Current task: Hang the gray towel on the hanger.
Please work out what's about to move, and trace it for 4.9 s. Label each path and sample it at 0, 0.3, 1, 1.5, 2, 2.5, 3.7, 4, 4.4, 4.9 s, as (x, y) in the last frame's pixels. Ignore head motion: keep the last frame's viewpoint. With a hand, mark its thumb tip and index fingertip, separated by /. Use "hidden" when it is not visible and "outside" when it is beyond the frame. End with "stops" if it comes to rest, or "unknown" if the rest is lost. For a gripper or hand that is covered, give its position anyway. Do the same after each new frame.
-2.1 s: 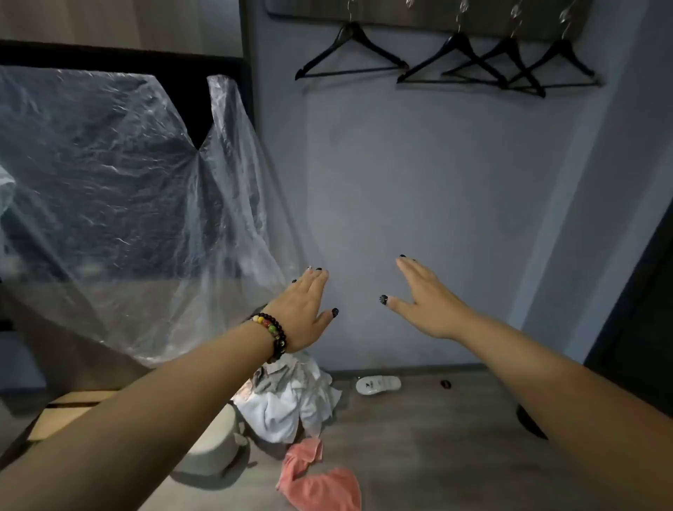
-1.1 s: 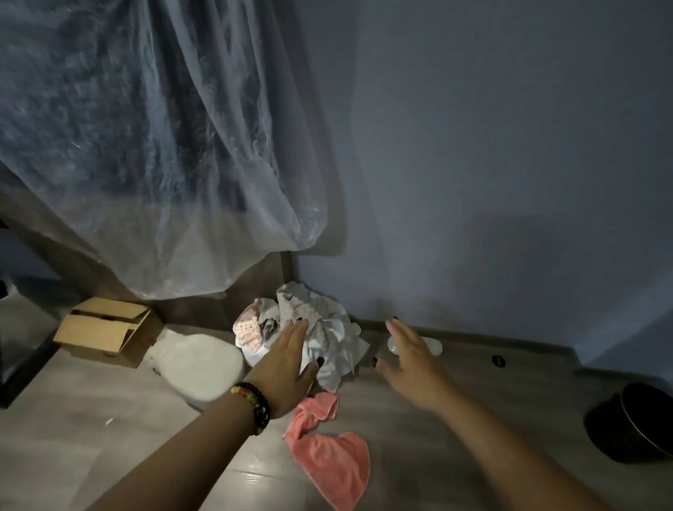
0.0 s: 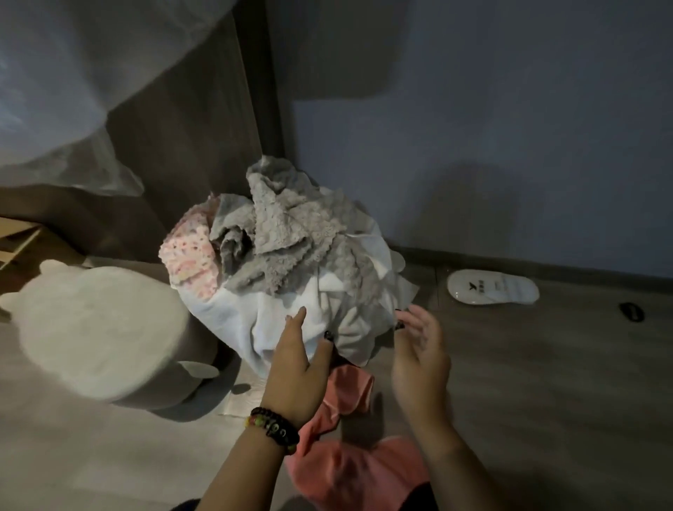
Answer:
gray textured towel: (352, 269) (352, 269) (352, 241) (380, 302) (288, 320) (288, 355) (363, 378) (370, 421) (418, 478) hidden
gray textured towel: (291, 227) (291, 227) (291, 227) (291, 227) (291, 227) (305, 247) (415, 314) (424, 319) hidden hidden
left hand: (326, 335)/(305, 302) (314, 308)/(295, 276) (302, 297)/(277, 259) (349, 313)/(353, 279) (255, 277)/(259, 281) (254, 296)/(233, 283) (386, 320)/(388, 304) (389, 345)/(373, 306) (448, 255)/(467, 90) unknown
right hand: (399, 329)/(405, 304) (376, 302)/(384, 282) (373, 221)/(367, 223) (360, 242)/(348, 241) (353, 302)/(347, 296) (343, 267)/(337, 271) (437, 287)/(433, 272) (464, 287)/(465, 276) outside unknown

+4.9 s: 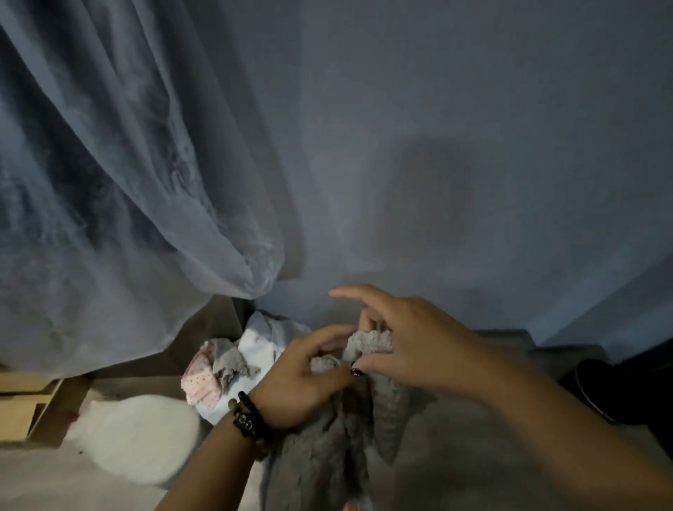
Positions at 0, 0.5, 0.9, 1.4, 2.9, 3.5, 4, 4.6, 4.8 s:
gray textured towel: (313, 453) (256, 417) (278, 359) (482, 343) outside outside outside outside outside
gray textured towel: (384, 395) (404, 482) (469, 294) outside outside outside outside outside outside
left hand: (357, 365)/(366, 330) (357, 305)/(329, 297) (349, 252)/(336, 260) (516, 222)/(516, 233) outside outside outside outside outside
right hand: (351, 362)/(323, 286) (395, 254)/(395, 238) (533, 182)/(543, 200) (658, 251)/(643, 225) outside outside outside outside outside

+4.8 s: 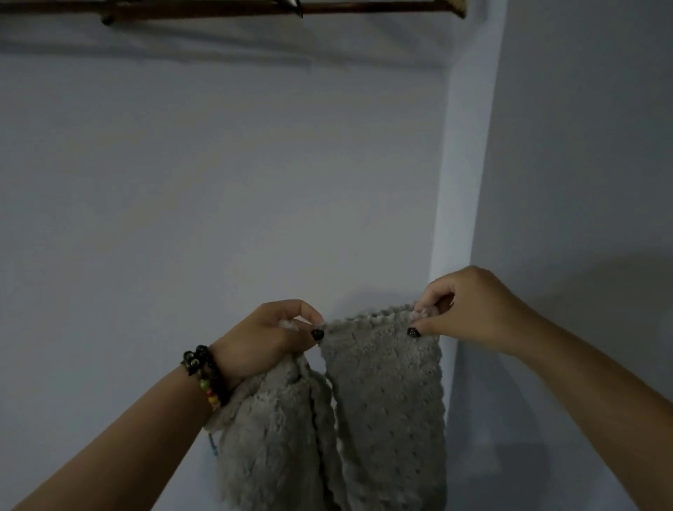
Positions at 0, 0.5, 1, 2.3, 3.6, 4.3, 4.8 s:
gray textured towel: (271, 443) (308, 354) (248, 229) (129, 143) (188, 143) (251, 109) (239, 105)
gray textured towel: (389, 406) (382, 295) (361, 202) (383, 64) (376, 49) (344, 38) (371, 80)
black wooden hanger with worn tips: (357, 6) (357, 6) (357, 6) outside outside outside outside
left hand: (318, 337)/(318, 334) (331, 228)/(338, 225) (276, 71)/(275, 64) (195, 66)/(207, 36) outside outside outside
right hand: (407, 330)/(413, 317) (448, 230)/(433, 234) (349, 194)/(361, 106) outside outside outside outside/(350, 16)

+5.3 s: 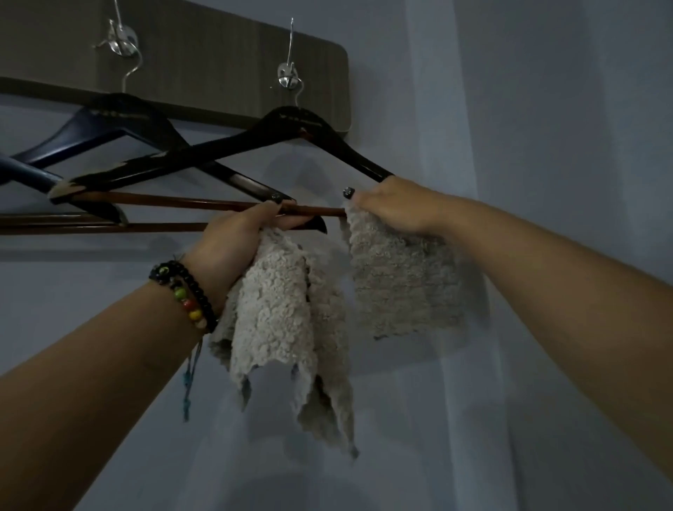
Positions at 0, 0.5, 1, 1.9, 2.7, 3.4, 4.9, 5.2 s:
gray textured towel: (282, 316) (293, 323) (273, 325) (269, 338) outside hidden hidden hidden
gray textured towel: (403, 272) (412, 279) (385, 273) (337, 284) (348, 340) stops
black wooden hanger with worn tips: (284, 158) (291, 162) (285, 162) (259, 165) (402, 268) stops
left hand: (275, 205)/(298, 216) (271, 210)/(295, 217) (260, 208)/(286, 220) (222, 209)/(237, 215) outside unknown
right hand: (342, 190)/(377, 217) (361, 186)/(374, 203) (337, 188)/(365, 224) (354, 261)/(349, 242) outside unknown

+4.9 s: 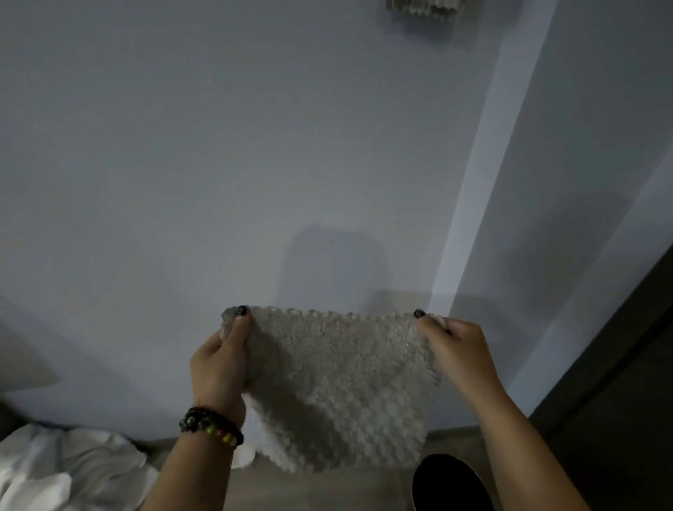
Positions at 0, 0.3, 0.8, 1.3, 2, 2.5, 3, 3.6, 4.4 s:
gray textured towel: (339, 385) (341, 377) (320, 401) (319, 413) (304, 410) (330, 397) (246, 351) (222, 174) outside
left hand: (249, 313)/(259, 331) (298, 323)/(303, 344) (313, 315)/(335, 318) (300, 325)/(328, 334) (284, 320)/(294, 333) (291, 320)/(296, 332) (212, 252)/(224, 262) (147, 88)/(157, 100) outside
right hand: (417, 316)/(446, 343) (407, 336)/(387, 330) (349, 337)/(350, 342) (327, 338)/(334, 335) (349, 364)/(387, 383) (378, 337)/(387, 333) (317, 278)/(312, 268) (233, 192)/(252, 122) outside

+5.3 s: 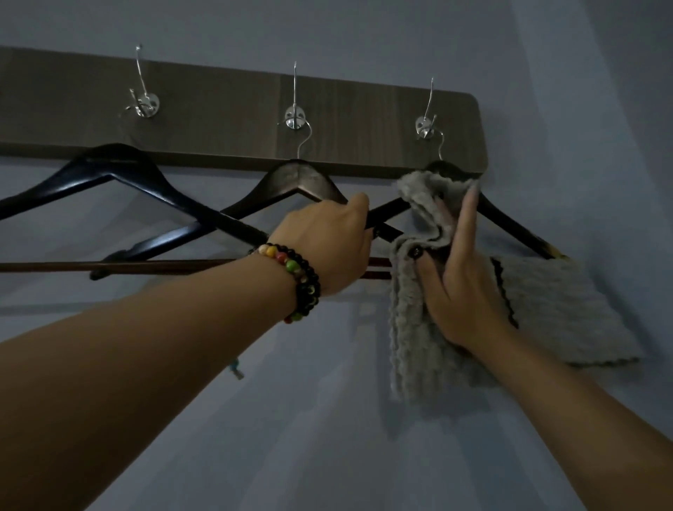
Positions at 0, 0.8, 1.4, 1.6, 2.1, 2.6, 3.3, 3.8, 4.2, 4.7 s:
gray textured towel: (426, 300) (477, 321) (469, 320) (458, 320) (462, 326) (449, 319) (423, 310) stops
black wooden hanger with worn tips: (452, 200) (445, 205) (449, 198) (446, 202) (444, 207) (438, 206) stops
left hand: (373, 221)/(358, 220) (384, 220)/(366, 223) (383, 222)/(367, 221) (383, 223)/(365, 223) (380, 227)/(364, 225) (357, 224)/(348, 220) (260, 304)/(238, 215) unknown
right hand: (415, 246)/(472, 182) (405, 226)/(430, 278) (402, 254)/(397, 275) (402, 242)/(436, 275) (424, 241)/(441, 279) (428, 248)/(424, 258) (401, 309)/(414, 239) unknown

